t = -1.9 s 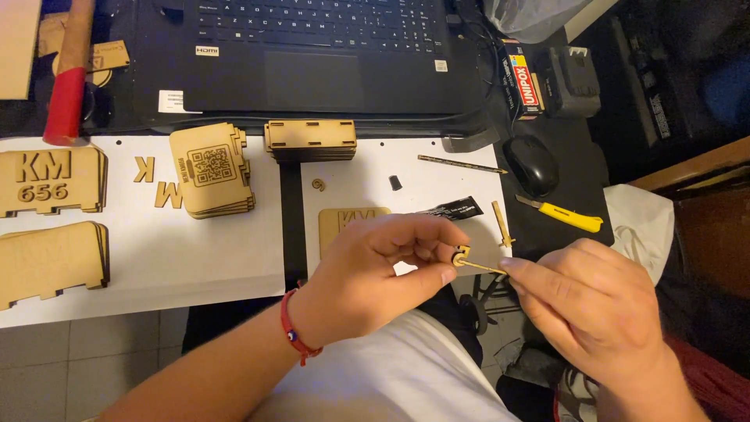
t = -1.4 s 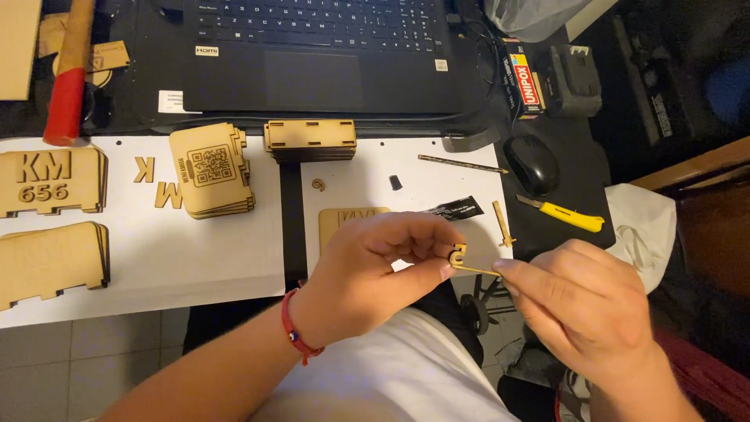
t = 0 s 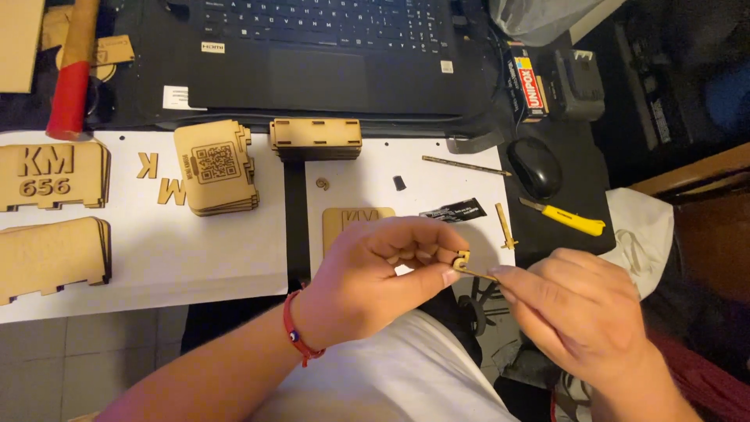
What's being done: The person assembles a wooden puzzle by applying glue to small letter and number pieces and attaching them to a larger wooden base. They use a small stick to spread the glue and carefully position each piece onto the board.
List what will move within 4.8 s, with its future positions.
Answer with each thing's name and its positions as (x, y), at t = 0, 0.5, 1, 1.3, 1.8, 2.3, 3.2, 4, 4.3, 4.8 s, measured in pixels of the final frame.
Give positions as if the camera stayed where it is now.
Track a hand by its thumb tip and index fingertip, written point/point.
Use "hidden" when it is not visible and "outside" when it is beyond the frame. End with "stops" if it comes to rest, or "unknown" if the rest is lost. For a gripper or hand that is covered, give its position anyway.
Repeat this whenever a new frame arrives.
small wooden number 5: (462, 260) (455, 261) (447, 261) (427, 213) (481, 213) (482, 218) (478, 222) (477, 210) (408, 222) (400, 240)
thin wooden glue stick: (484, 275) (474, 276) (489, 282) (449, 268) (423, 250) stops
left hand: (454, 271)/(458, 255) (448, 272)/(452, 257) (442, 271)/(447, 256) (423, 223)/(429, 209) (472, 224)/(481, 210) (473, 225)/(480, 215) (467, 226)/(480, 218) (466, 218)/(478, 205) (399, 223)/(410, 214) (392, 247)/(402, 237)
right hand: (507, 287)/(496, 268) (494, 287)/(487, 272) (511, 297)/(506, 277) (465, 287)/(462, 278) (433, 266)/(427, 256) (437, 256)/(432, 249) stops

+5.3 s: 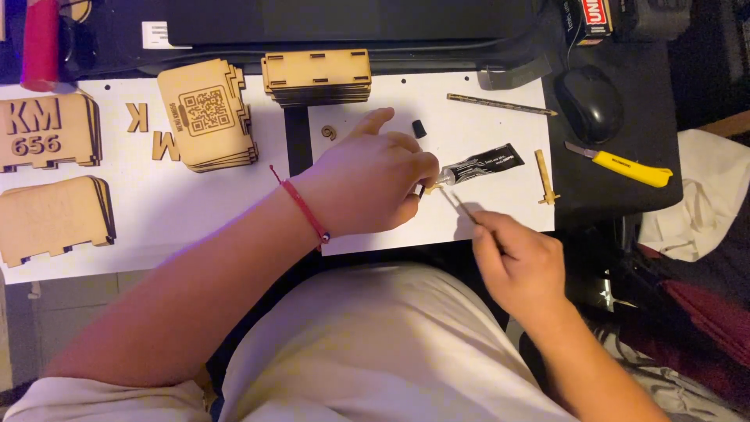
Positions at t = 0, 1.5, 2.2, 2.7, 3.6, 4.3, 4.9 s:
small wooden number 5: (421, 190) (413, 167) (441, 147) (480, 158) (469, 157) stops
thin wooden glue stick: (466, 211) (472, 181) (483, 197) (439, 203) stops
left hand: (409, 198)/(420, 187) (399, 176)/(418, 156) (428, 152)/(436, 142) (470, 165)/(479, 156) (456, 163)/(466, 157) stops
right hand: (482, 229)/(476, 218) (483, 186)/(478, 193) (486, 199)/(481, 208) (446, 221)/(440, 232) stops

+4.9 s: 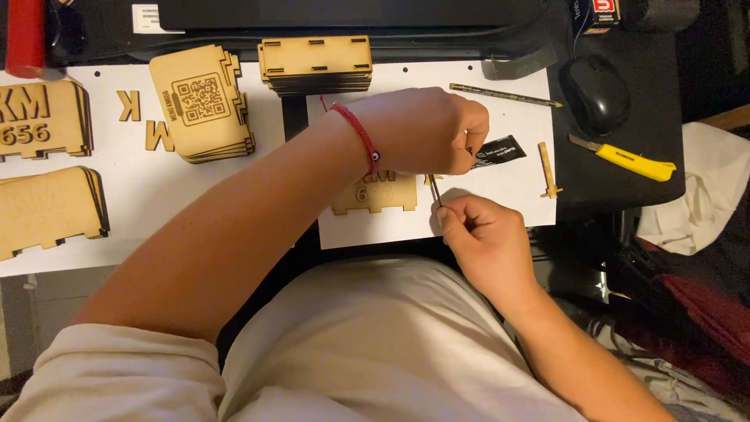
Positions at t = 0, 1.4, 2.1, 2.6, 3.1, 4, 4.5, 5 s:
small wooden number 5: (470, 151) (500, 185) (511, 191) (507, 193) (504, 196) (509, 214) (511, 216) (511, 221)
thin wooden glue stick: (437, 197) (537, 205) (529, 216) (528, 216) (530, 218) (526, 224) (522, 229) (523, 231)
left hand: (457, 159)/(465, 153) (488, 194)/(503, 180) (491, 197)/(512, 185) (490, 197)/(508, 186) (488, 197)/(509, 185) (501, 231)/(515, 203) (505, 240)/(518, 208) (507, 237)/(518, 209)
right hand: (445, 211)/(438, 228) (553, 221)/(549, 221) (547, 238)/(541, 226) (551, 238)/(548, 223) (559, 242)/(558, 226) (531, 222)/(521, 210) (527, 219)/(524, 204) (515, 226)/(503, 208)

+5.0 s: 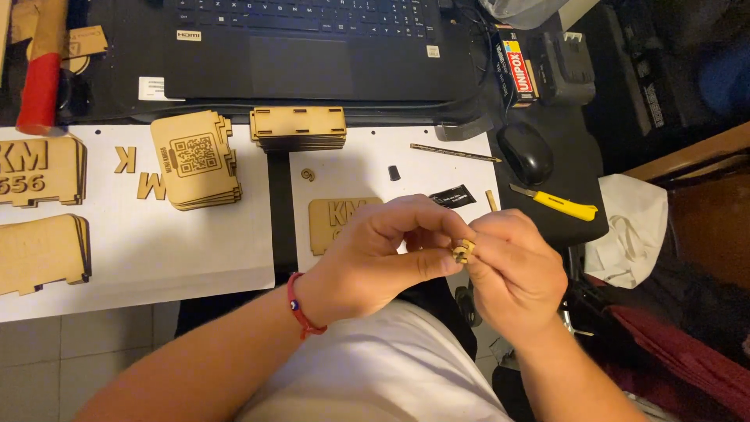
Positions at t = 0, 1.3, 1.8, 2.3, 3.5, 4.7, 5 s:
small wooden number 5: (463, 250) (452, 237) (449, 237) stops
thin wooden glue stick: (473, 258) (462, 254) (488, 264) (476, 263) (486, 254) (482, 251) (491, 253)
left hand: (460, 261)/(466, 239) (444, 243)/(450, 226) (440, 240)/(447, 228) (441, 244)/(451, 231) (437, 251)/(453, 231) (437, 253)/(453, 231) (435, 250)/(448, 228)
right hand: (467, 254)/(456, 240) (470, 262)/(455, 262) (508, 274)/(492, 267) (500, 274)/(488, 269) (515, 269)/(505, 259) (508, 265)/(496, 261) (519, 267)/(505, 263)

